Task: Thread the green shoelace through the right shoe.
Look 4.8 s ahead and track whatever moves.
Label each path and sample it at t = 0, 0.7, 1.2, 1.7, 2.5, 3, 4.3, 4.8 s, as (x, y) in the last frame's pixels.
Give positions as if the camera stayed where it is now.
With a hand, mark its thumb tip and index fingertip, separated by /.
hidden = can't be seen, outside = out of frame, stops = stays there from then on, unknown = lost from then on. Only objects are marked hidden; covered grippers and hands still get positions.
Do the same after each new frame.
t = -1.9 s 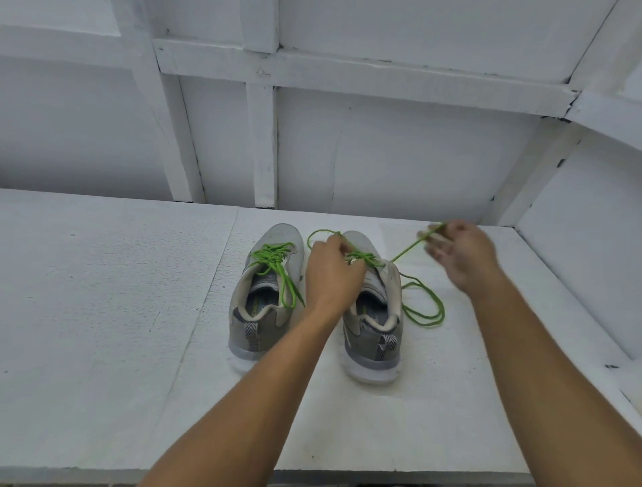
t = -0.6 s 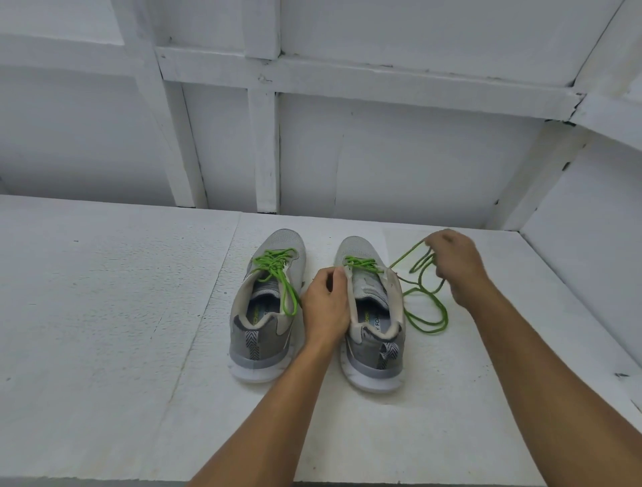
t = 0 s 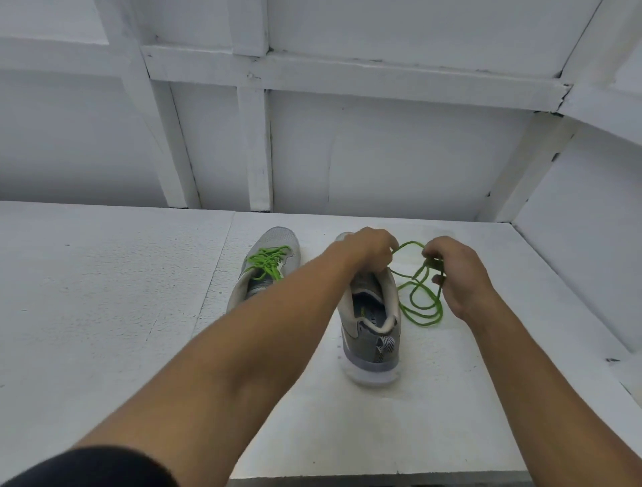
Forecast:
green shoelace: (417, 282) (419, 252) (428, 270) (449, 281) (408, 309) (368, 261) (420, 289) (352, 259)
left hand: (382, 250)/(394, 247) (425, 180)/(431, 165) (431, 274)/(439, 252) (429, 351)/(443, 330) (334, 266)/(347, 267) (332, 271)/(348, 270) (339, 264)/(344, 270) (243, 109)/(248, 106)
right hand: (426, 250)/(427, 254) (417, 216)/(434, 211) (438, 213)/(428, 214) (448, 174)/(440, 174) (348, 253)/(343, 256) (351, 262)/(350, 265) (349, 259)/(346, 265) (389, 284)/(408, 276)

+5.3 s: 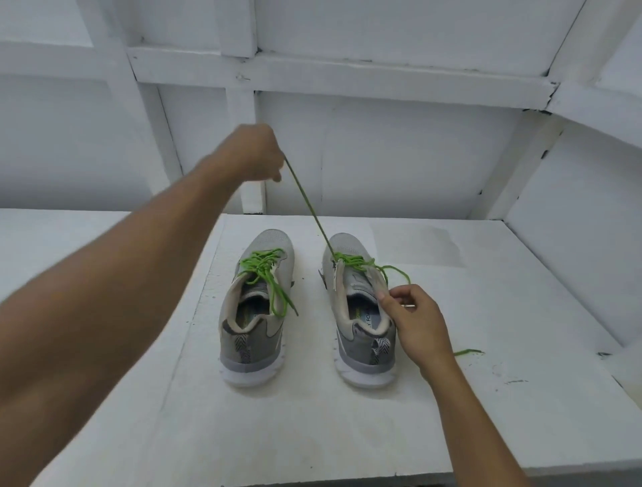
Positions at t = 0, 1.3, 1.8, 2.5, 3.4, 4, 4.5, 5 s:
green shoelace: (346, 260) (387, 269) (385, 268) (313, 252) (357, 261) (391, 264) (409, 273) (403, 270)
left hand: (274, 168)/(273, 167) (366, 258)/(374, 261) (367, 263)/(373, 262) (377, 261)/(377, 258) (346, 269)/(339, 276) (342, 269)/(337, 276) (382, 255)/(388, 252) (401, 193)/(409, 194)
right hand: (381, 291)/(388, 296) (394, 268)/(393, 292) (396, 273)/(390, 291) (392, 264)/(377, 273) (387, 270)/(383, 266) (489, 210)/(490, 205) (484, 207)/(483, 214) (441, 244)/(429, 231)

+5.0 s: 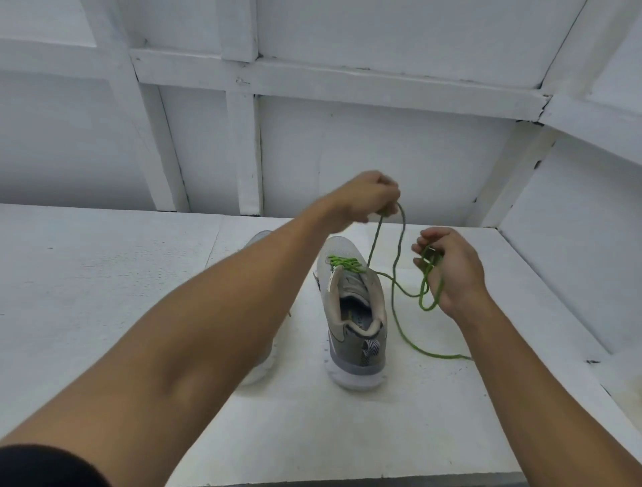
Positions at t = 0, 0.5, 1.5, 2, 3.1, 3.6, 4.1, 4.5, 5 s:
green shoelace: (395, 273) (374, 241) (381, 270) (344, 262) (345, 264) (345, 264) (333, 258) (348, 263) (347, 265)
left hand: (394, 197)/(402, 198) (409, 124)/(415, 105) (335, 265)/(328, 267) (328, 268)/(333, 262) (315, 275)/(328, 283) (321, 261)/(330, 274) (216, 103)/(224, 104) (314, 257)/(313, 264) (316, 264)/(319, 260)
right hand: (433, 248)/(421, 236) (404, 238)/(389, 231) (396, 216)/(395, 220) (352, 261)/(346, 253) (343, 267)/(333, 245) (338, 266)/(331, 246) (370, 292)/(378, 288) stops

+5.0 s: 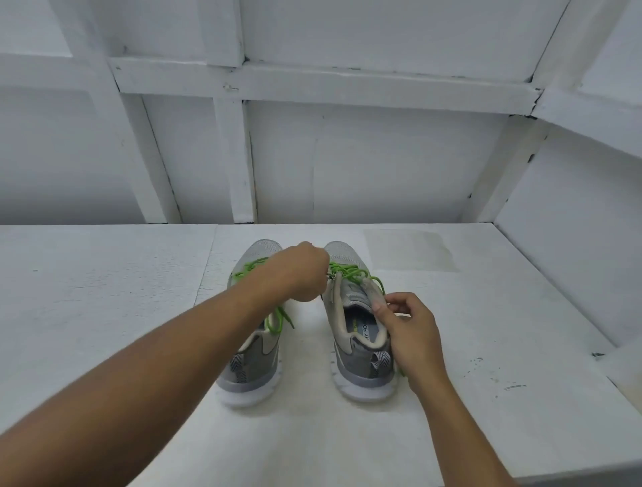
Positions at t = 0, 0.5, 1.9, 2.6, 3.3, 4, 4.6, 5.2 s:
green shoelace: (349, 272) (342, 270) (304, 270) (383, 276) (383, 277) (403, 284) (380, 259) (376, 270)
left hand: (317, 273)/(320, 269) (342, 215)/(352, 221) (366, 274)/(370, 269) (346, 292)/(346, 280) (336, 276)/(336, 290) (382, 270)/(387, 253) (401, 170)/(405, 164) (433, 178)/(440, 161)
right hand: (375, 300)/(382, 300) (375, 280)/(378, 290) (388, 277)/(391, 302) (429, 257)/(420, 257) (448, 240)/(445, 238) (439, 250)/(431, 250) (415, 285)/(398, 266) (401, 220)/(397, 226)

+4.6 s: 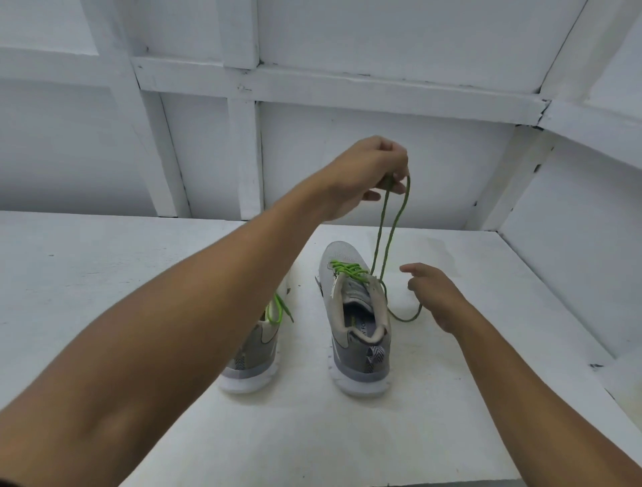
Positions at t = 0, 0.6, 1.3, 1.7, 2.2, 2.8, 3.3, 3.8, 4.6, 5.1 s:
green shoelace: (379, 256) (376, 268) (396, 281) (385, 286) (343, 270) (339, 269) (334, 267) (333, 266) (349, 270) (344, 269)
left hand: (403, 171)/(406, 165) (432, 179)/(440, 164) (373, 196)/(370, 198) (342, 272)/(335, 278) (323, 281)/(333, 279) (323, 284)/(336, 279) (325, 282)/(340, 277) (322, 278)/(339, 281) (287, 171)/(296, 165) (290, 218)/(289, 225)
right hand: (414, 286)/(399, 267) (403, 222)/(399, 228) (434, 220)/(414, 220) (372, 243)/(364, 239) (345, 278)/(344, 284) (341, 278)/(341, 284) (338, 275)/(345, 282) (336, 273)/(341, 280) (372, 289)/(383, 294) (374, 288)/(379, 298)

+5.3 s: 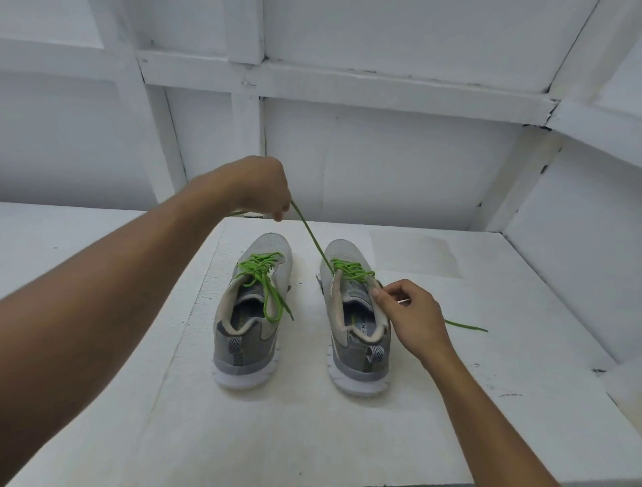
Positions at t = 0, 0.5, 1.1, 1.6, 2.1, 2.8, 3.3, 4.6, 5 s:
green shoelace: (346, 268) (370, 276) (304, 263) (306, 265) (390, 288) (404, 292) (410, 297) (409, 305) (366, 276)
gray right sneaker: (356, 317) (358, 318) (360, 321) (361, 327) (363, 325) (369, 327) (360, 325) stops
left hand: (285, 196)/(284, 208) (357, 258)/(367, 253) (371, 275)/(376, 277) (369, 274)/(371, 258) (345, 291)/(333, 249) (363, 274)/(356, 240) (395, 278)/(397, 264) (419, 285)/(418, 272) (428, 330)/(429, 309)
right hand: (375, 288)/(380, 298) (386, 281)/(379, 295) (387, 283)/(377, 293) (389, 285)/(376, 289) (474, 272)/(486, 274) (455, 294)/(448, 301) (425, 311)/(410, 305) (398, 270)/(411, 305) (411, 263)/(414, 276)

